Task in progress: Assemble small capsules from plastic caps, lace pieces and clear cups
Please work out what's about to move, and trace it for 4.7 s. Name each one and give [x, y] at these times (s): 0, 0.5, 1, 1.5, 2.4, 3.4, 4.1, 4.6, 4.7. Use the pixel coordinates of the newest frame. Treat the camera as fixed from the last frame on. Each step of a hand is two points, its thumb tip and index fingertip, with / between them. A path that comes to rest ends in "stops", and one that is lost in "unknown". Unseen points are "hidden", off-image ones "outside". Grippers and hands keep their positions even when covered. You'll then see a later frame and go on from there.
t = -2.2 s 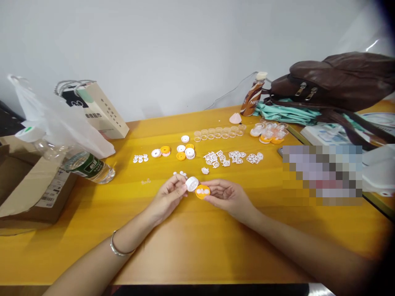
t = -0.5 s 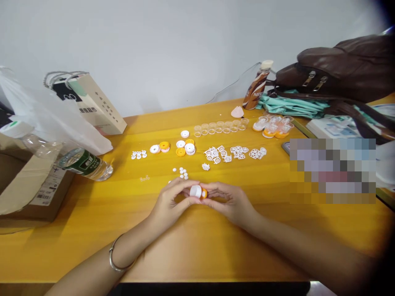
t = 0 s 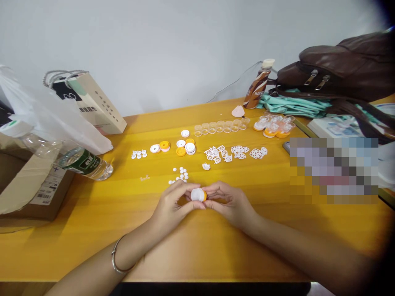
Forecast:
white plastic cap: [197, 195] [198, 197] [197, 196] [197, 195] [198, 200] [197, 201] [198, 202] [192, 192] [185, 189]
left hand: [202, 207]/[202, 188] [198, 206]/[204, 187] [198, 205]/[202, 189] [200, 205]/[200, 190] [198, 209]/[204, 195] [197, 209]/[201, 198] [195, 207]/[202, 202] [190, 200]/[193, 185] [186, 198]/[189, 185]
right hand: [204, 203]/[203, 194] [203, 205]/[206, 197] [201, 208]/[201, 191] [202, 206]/[200, 192] [201, 209]/[202, 198] [199, 212]/[193, 198] [198, 211]/[192, 202] [201, 209]/[197, 193] [201, 207]/[198, 189]

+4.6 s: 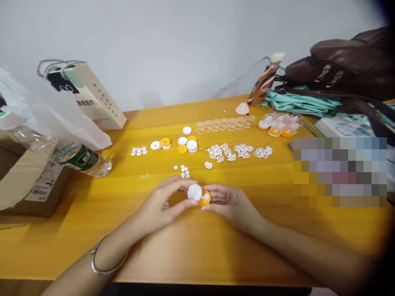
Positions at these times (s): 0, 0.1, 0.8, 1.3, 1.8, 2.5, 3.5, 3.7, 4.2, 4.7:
white plastic cap: [194, 192] [187, 189] [188, 199] hidden hidden [189, 201] hidden hidden hidden [188, 193]
orange cap with white inserts: [204, 197] [204, 195] [204, 198] [203, 199] [204, 197] [203, 197] [204, 207] [204, 210] stops
left hand: [192, 201]/[196, 185] [188, 198]/[191, 184] [198, 202]/[202, 198] [196, 204]/[201, 200] [193, 208]/[201, 200] [199, 204]/[204, 194] [201, 210]/[204, 206] [201, 210]/[204, 206] [202, 210]/[205, 206] [200, 214]/[204, 211]
right hand: [203, 210]/[200, 193] [204, 208]/[201, 189] [201, 210]/[198, 193] [201, 211]/[197, 195] [203, 210]/[199, 192] [202, 210]/[199, 193] [201, 219]/[189, 205] [200, 220]/[194, 213] [199, 220]/[191, 212] [201, 224]/[192, 212]

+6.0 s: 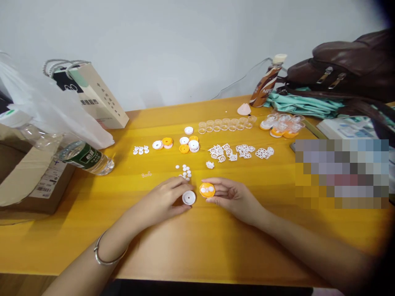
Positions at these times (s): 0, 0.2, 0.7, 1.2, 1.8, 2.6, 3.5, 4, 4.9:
white plastic cap: [189, 197] [189, 195] [188, 197] [189, 188] hidden hidden [190, 190] [197, 190] [204, 200]
orange cap with white inserts: [207, 190] [206, 190] [206, 192] [208, 190] [206, 193] [206, 196] [209, 188] [208, 194] [210, 198]
left hand: [189, 207]/[197, 191] [192, 200]/[198, 185] [198, 202]/[203, 191] [188, 195]/[196, 184] [199, 200]/[205, 193] [197, 203]/[202, 199] [190, 197]/[196, 187] [195, 198]/[199, 183] [198, 204]/[210, 192]
right hand: [207, 199]/[202, 183] [207, 200]/[201, 183] [206, 203]/[203, 188] [206, 200]/[206, 186] [205, 204]/[202, 188] [204, 208]/[203, 192] [206, 198]/[207, 185] [206, 206]/[206, 191] [206, 208]/[201, 193]

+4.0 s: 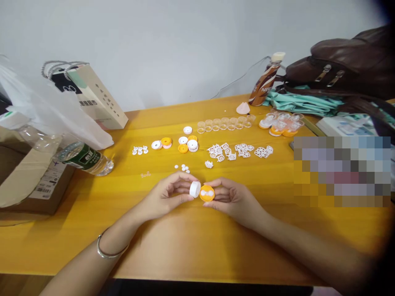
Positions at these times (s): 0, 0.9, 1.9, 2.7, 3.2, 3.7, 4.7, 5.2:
white plastic cap: [195, 189] [203, 199] [200, 198] [198, 202] [197, 202] [195, 205] stops
white lace piece: [261, 152] [261, 152] [261, 152] [261, 152] [263, 153] [249, 163] [207, 195] [208, 195]
left hand: [193, 197]/[197, 183] [197, 204]/[208, 191] [199, 206]/[207, 196] [195, 200]/[201, 203] [196, 200]/[201, 201] [195, 199]/[201, 192] [210, 164]/[212, 166] [204, 167]/[203, 168]
right hand: [205, 205]/[205, 190] [204, 208]/[200, 192] [202, 206]/[198, 191] [218, 180]/[218, 177] [258, 156]/[262, 153] unknown

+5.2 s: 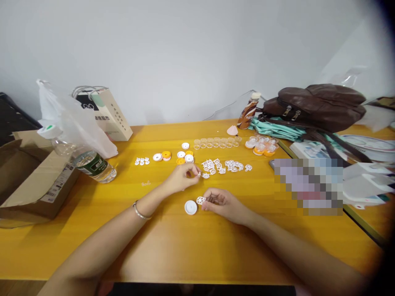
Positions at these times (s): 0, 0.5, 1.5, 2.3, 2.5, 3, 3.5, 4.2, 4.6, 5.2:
white lace piece: [201, 201] [196, 198] [195, 203] [195, 200] [196, 204] [198, 204] [199, 202] [198, 192] stops
small white lace piece: [199, 174] [186, 191] [194, 203] [195, 200] [197, 204] [198, 203] [199, 202] [200, 191] stops
small white lace piece: hidden hidden hidden hidden [202, 166] [202, 166] [201, 170] [183, 189] [187, 194] [182, 190]
left hand: [198, 178]/[197, 179] [186, 192]/[188, 186] [190, 207]/[199, 199] [196, 203]/[196, 203] [193, 208]/[199, 205] [204, 177]/[206, 176] [201, 171]/[201, 173] [187, 192]/[189, 184] [189, 198]/[194, 192] [186, 192]/[192, 186]
right hand: [201, 204]/[204, 205] [199, 203]/[198, 200] [198, 204]/[198, 209] [199, 202]/[199, 205] [201, 200]/[198, 200] [201, 205]/[201, 202] [202, 204]/[202, 201] [204, 193]/[203, 189] [203, 196]/[202, 191] [202, 197]/[200, 192]

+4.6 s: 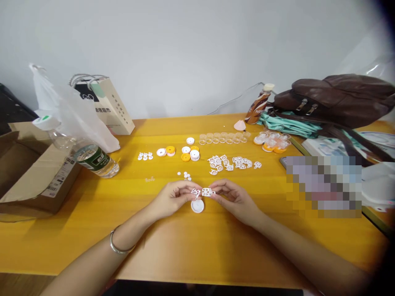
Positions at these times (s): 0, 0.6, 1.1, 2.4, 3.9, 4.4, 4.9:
white lace piece: [207, 192] [206, 193] [206, 193] [206, 196] [206, 197] [206, 198] [208, 204]
small white lace piece: [207, 191] [206, 192] [206, 192] [206, 195] [206, 196] [205, 197] [208, 203]
small white lace piece: [196, 192] [190, 189] [187, 183] [200, 193] [204, 196] [204, 197] [206, 204]
left hand: [197, 196]/[201, 190] [194, 190]/[199, 184] [189, 183]/[194, 179] [201, 198]/[205, 191] [203, 203]/[206, 189] [209, 200]/[206, 198] [204, 210]/[210, 202]
right hand: [212, 195]/[210, 189] [211, 196]/[208, 190] [210, 196]/[208, 191] [209, 198]/[208, 191] [211, 197]/[213, 194] [212, 200]/[215, 197] [215, 207]/[211, 204]

